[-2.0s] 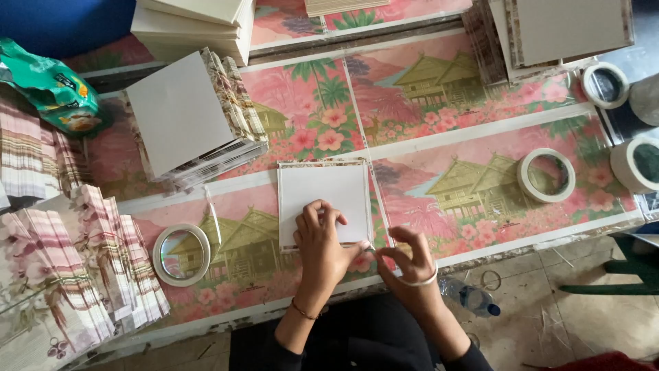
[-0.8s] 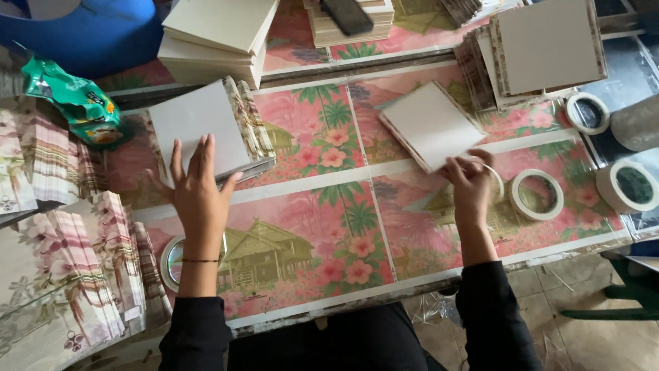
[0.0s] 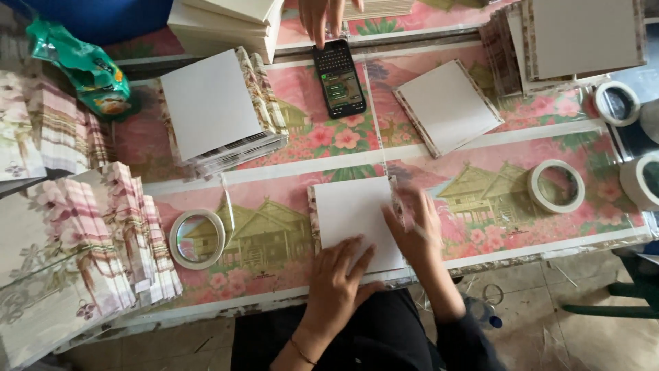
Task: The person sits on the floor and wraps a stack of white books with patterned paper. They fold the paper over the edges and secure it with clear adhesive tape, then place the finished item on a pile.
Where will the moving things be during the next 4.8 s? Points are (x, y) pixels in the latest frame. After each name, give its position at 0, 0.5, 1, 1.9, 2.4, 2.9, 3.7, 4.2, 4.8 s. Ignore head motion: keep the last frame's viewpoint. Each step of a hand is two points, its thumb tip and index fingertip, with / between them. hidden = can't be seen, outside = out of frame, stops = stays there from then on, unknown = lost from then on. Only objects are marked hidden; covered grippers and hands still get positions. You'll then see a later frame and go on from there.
white card with patterned edges: (356, 227) (349, 222) (348, 221) (354, 227) (354, 226) (356, 227) (358, 226) (357, 215) (343, 215)
thin white tape roll: (419, 227) (409, 104) (398, 161) (373, 291) (368, 293) (432, 280) (450, 260) (399, 288) (385, 289)
black smartphone: (339, 79) (368, 65) outside hidden hidden hidden hidden hidden hidden
left hand: (385, 280)/(375, 246) (349, 267)/(333, 236) (318, 264)/(327, 237) (321, 278)/(323, 268) (325, 282)/(322, 265) (326, 284)/(320, 269) (324, 286)/(318, 271) (320, 250)/(306, 232) (339, 276)/(329, 257)
right hand: (386, 209)/(399, 191) (368, 100)/(392, 63) (425, 11)/outside (339, 287)/(338, 286) (334, 282)/(336, 279) (385, 292)/(385, 261) (411, 259)/(416, 256) (363, 277)/(370, 277) (357, 284)/(357, 279)

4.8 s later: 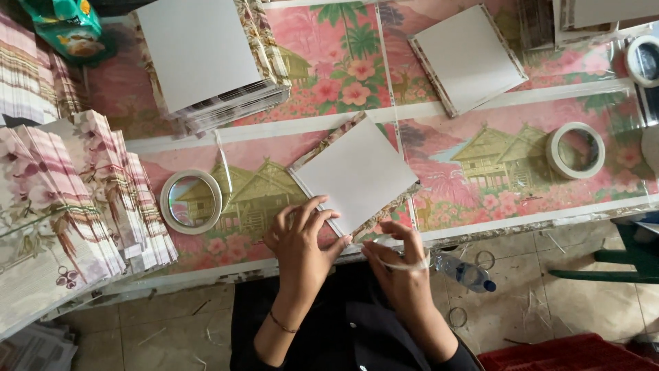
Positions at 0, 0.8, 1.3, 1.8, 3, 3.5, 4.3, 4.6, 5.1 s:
white card with patterned edges: (354, 176) (351, 180) (351, 191) (354, 191) (361, 183) stops
thin white tape roll: (397, 255) (392, 237) (425, 241) (451, 229) (388, 272) (392, 247) (462, 220) (477, 214) (467, 199)
left hand: (347, 241)/(337, 221) (339, 243)/(322, 214) (323, 247)/(308, 211) (323, 246)/(308, 211) (341, 244)/(331, 223) (337, 251)/(332, 223) (344, 249)/(331, 233) stops
right hand: (367, 249)/(367, 244) (350, 263)/(366, 193) (387, 247)/(410, 199) (403, 230)/(414, 228) (346, 268)/(350, 245) (357, 240)/(360, 237) (390, 231)/(428, 177) (425, 223)/(427, 211) (423, 198)/(425, 200)

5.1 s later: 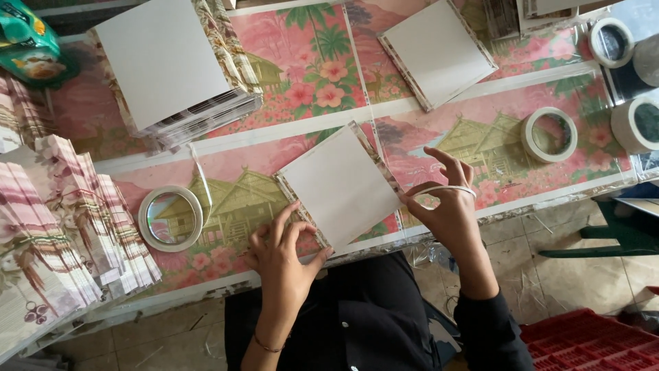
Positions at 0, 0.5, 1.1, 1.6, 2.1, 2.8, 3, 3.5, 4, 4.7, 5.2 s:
white card with patterned edges: (340, 185) (339, 188) (334, 185) (335, 186) (336, 187) (334, 186) (336, 186) (336, 186) (323, 176) (324, 180) (368, 239)
thin white tape roll: (446, 194) (437, 205) (360, 269) (377, 258) (374, 248) (440, 216) (455, 193) (440, 194) (416, 228) (425, 282) (451, 261)
left hand: (329, 252)/(314, 238) (328, 251)/(313, 235) (322, 240)/(313, 232) (321, 253)/(313, 232) (328, 247)/(313, 232) (328, 251)/(313, 232) (330, 249)/(314, 233) (330, 250)/(314, 234) (338, 223)/(324, 200) (372, 221)/(351, 189) (386, 290)/(379, 238)
right hand: (403, 197)/(405, 198) (407, 201)/(410, 198) (318, 271)/(321, 236) (341, 247)/(344, 244) (336, 261)/(343, 207) (400, 234)/(397, 208) (409, 206)/(415, 200) (397, 200)/(405, 200) (378, 219)/(384, 215) (393, 248)/(395, 252) (403, 255)/(416, 242)

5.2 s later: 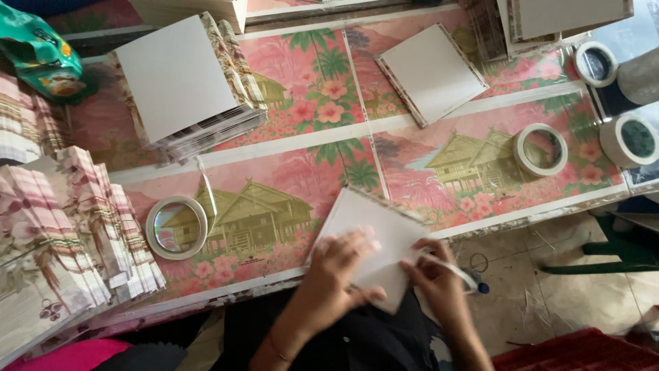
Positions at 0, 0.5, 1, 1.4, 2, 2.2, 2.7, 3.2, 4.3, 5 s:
white card with patterned edges: (368, 247) (456, 82) stops
white card with patterned edges: (176, 78) (178, 77) (290, 174) (338, 207) (337, 209) (336, 209) (334, 209) (339, 210) stops
thin white tape roll: (449, 270) (500, 120) (446, 227) (395, 268) (373, 278) (370, 283) (372, 272) (354, 273) (404, 267) (394, 310)
left hand: (384, 295)/(378, 245) (224, 135)/(187, 87) (305, 222)/(306, 195) (293, 238)/(295, 233) (294, 255)/(296, 243) (258, 271)/(262, 264) (251, 278)/(257, 269) (301, 255)/(302, 246) (307, 264)/(303, 248) (302, 255)/(307, 248)
right hand: (402, 264)/(415, 251) (478, 107)/(498, 97) (418, 200)/(419, 194) (359, 249)/(357, 243) (333, 262)/(332, 256) (331, 267)/(330, 262) (334, 258)/(330, 255) (315, 262)/(318, 261) (348, 279)/(359, 223) (344, 294)/(351, 299)

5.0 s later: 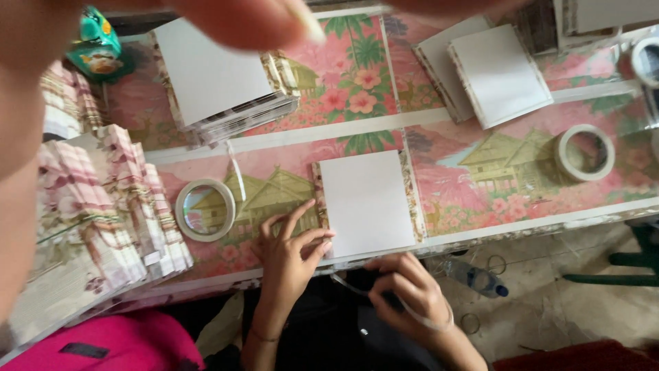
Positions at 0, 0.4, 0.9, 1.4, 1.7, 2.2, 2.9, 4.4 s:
white card with patterned edges: (368, 205) (366, 205) (366, 205) (365, 205) (365, 206) (365, 204) (364, 204) (361, 189)
thin white tape roll: (422, 307) (413, 280) (420, 269) (420, 270) (415, 273) (420, 270) (455, 273) (398, 282)
left hand: (326, 244)/(332, 238) (325, 244)/(331, 235) (325, 245)/(331, 238) (326, 246)/(332, 239) (325, 246)/(332, 239) (332, 250)/(332, 238) (332, 252)/(329, 240) (349, 245)/(338, 232)
right hand: (371, 288)/(377, 292) (364, 268)/(368, 269) (375, 254)/(379, 256) (375, 258)/(381, 262) (369, 262)/(373, 266) (380, 250)/(384, 253) (432, 329)/(396, 250) (355, 278)/(357, 248)

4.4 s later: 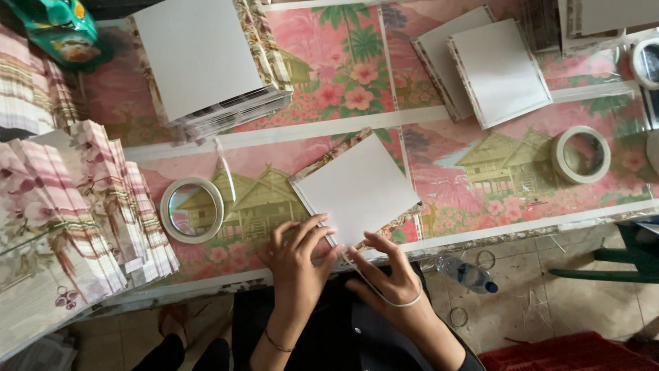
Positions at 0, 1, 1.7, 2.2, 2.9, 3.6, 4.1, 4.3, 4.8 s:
thin white tape roll: (393, 286) (416, 280) (404, 238) (430, 234) (445, 231) (385, 260) (405, 279) (406, 265) (396, 247)
left hand: (344, 247)/(332, 233) (345, 259)/(334, 236) (358, 256)/(346, 254) (324, 254)/(305, 223) (322, 257)/(306, 228) (341, 239)/(334, 229) (345, 253)/(332, 232) stops
right hand: (349, 281)/(351, 251) (378, 260)/(375, 256) (366, 244)/(372, 233) (370, 259)/(426, 183) (406, 229)/(407, 228) (350, 255)/(352, 248) (369, 262)/(364, 253) (367, 252)/(367, 249) (360, 246)/(367, 244)

